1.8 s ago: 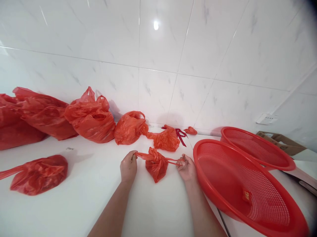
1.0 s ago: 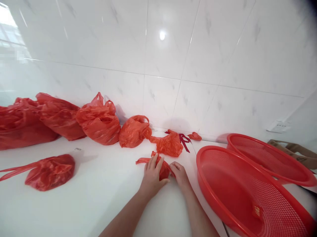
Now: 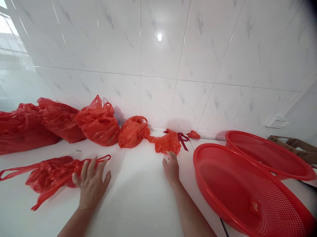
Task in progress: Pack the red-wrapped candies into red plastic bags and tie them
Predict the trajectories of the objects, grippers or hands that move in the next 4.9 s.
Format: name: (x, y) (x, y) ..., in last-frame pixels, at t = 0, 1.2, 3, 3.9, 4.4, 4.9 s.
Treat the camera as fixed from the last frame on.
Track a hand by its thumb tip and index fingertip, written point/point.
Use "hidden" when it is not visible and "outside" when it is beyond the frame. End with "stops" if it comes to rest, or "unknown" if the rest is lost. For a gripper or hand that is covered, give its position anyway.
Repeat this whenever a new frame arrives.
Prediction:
thin red plastic bag: (167, 144) (156, 160) (164, 164) (152, 159) (154, 172) (154, 161)
left hand: (108, 171)/(107, 161) (134, 153)/(141, 153) (147, 166)/(148, 165) (133, 155)/(135, 155) (138, 159)/(140, 161) (137, 154)/(141, 156)
right hand: (165, 159)/(166, 152) (171, 165)/(172, 165) (178, 160)/(176, 158) (163, 168)/(171, 156) (173, 166)/(173, 167) (177, 159)/(178, 153)

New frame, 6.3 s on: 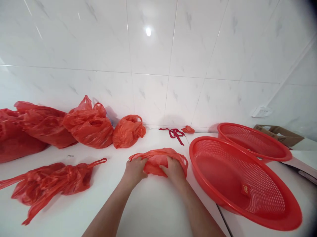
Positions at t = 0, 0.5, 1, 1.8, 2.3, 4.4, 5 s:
thin red plastic bag: (158, 162) (157, 166) (152, 158) (158, 157) (161, 157) (161, 163) (158, 163)
red plastic colander basket: (242, 183) (242, 183) (242, 183) (233, 178) (238, 184) (247, 190) (247, 190)
red candy packet with gold lettering: (245, 190) (245, 190) (245, 190) (245, 190) (245, 190) hidden (158, 164)
small red-wrapped candy: hidden hidden hidden hidden (229, 207) hidden (151, 164)
left hand: (145, 174)/(148, 159) (147, 169)/(146, 158) (143, 161)/(144, 156) (139, 157)/(132, 151) (146, 157)/(135, 147) (139, 158)/(139, 158) (138, 158)/(139, 157)
right hand: (162, 165)/(164, 157) (161, 167)/(167, 158) (162, 166)/(160, 157) (239, 219)/(233, 208) (241, 233)/(233, 218) unknown

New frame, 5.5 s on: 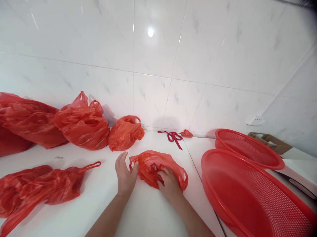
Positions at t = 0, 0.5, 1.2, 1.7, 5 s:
thin red plastic bag: (158, 169) (159, 170) (157, 173) (155, 173) (145, 160)
red plastic colander basket: (248, 149) (248, 149) (248, 149) (248, 149) (196, 152)
red candy packet with gold lettering: (162, 169) (147, 158) stops
left hand: (136, 161)/(130, 153) (154, 180)/(158, 180) (149, 174)/(154, 164) (150, 180)/(146, 162) (141, 165)/(137, 157)
right hand: (161, 180)/(155, 175) (172, 169)/(167, 166) (171, 171)/(169, 166) (167, 176)/(163, 168) (200, 171)/(195, 170)

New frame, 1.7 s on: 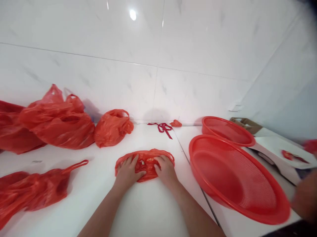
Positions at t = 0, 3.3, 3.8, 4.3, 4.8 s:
thin red plastic bag: (147, 165) (135, 154) (130, 153) stops
red plastic colander basket: (237, 179) (237, 179) (237, 179) (271, 194) (229, 138)
red plastic colander basket: (227, 132) (183, 140) stops
left hand: (142, 171)/(137, 156) (132, 159)/(127, 152) (126, 159)/(125, 152) (129, 159)/(126, 152) (129, 159)/(126, 153)
right hand: (158, 165)/(153, 159) (187, 156)/(183, 156) unknown

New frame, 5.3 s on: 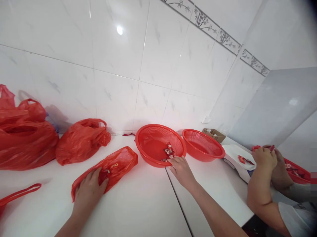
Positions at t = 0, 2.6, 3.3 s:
thin red plastic bag: (109, 170) (121, 171) (117, 173)
red plastic colander basket: (160, 145) (172, 196) (172, 196)
handful of red-wrapped candies: (169, 151) (192, 164) (126, 162)
red candy packet with round emblem: hidden (197, 181) (126, 171)
left hand: (105, 177)/(100, 168) (98, 182)/(96, 169) (97, 182)/(97, 168)
right hand: (171, 167)/(167, 161) (193, 170)/(188, 165) (128, 169)/(123, 157)

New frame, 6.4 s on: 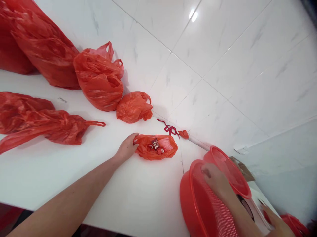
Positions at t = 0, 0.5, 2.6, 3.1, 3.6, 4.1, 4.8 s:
thin red plastic bag: (156, 147) (155, 146) (155, 147) (154, 147) (154, 147) (154, 146) (177, 157)
few red-wrapped candies: hidden hidden hidden (168, 149) (160, 148) (160, 148) hidden
left hand: (137, 144)/(139, 134) (136, 144)/(138, 134) (138, 144)/(140, 134) (137, 145)/(139, 134) (137, 144)/(139, 134) (138, 142)/(135, 130) (178, 105)/(171, 91)
right hand: (204, 174)/(204, 176) (183, 149)/(180, 142) unknown

